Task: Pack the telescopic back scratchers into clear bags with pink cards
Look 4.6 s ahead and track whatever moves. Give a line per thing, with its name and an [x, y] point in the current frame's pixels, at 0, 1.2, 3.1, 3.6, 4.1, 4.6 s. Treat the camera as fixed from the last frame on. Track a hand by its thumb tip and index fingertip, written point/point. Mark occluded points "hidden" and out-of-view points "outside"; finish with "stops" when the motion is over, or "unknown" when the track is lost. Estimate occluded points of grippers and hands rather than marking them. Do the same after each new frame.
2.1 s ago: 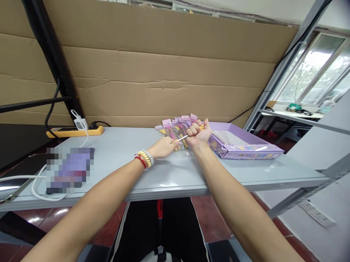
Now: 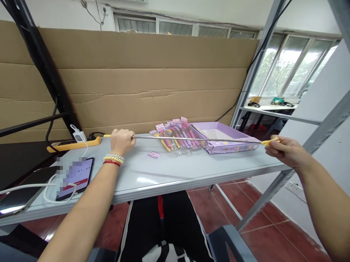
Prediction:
yellow telescopic back scratcher: [189, 139] [146, 150] [178, 140] [186, 138] [168, 141] [148, 147]
left hand: [132, 136]/[132, 141] [150, 150]/[146, 151] [130, 137]/[129, 138] [134, 139]/[134, 139] [147, 143]/[149, 145] [150, 148]/[152, 150]
right hand: [268, 143]/[275, 146] [157, 156]/[156, 152] unknown

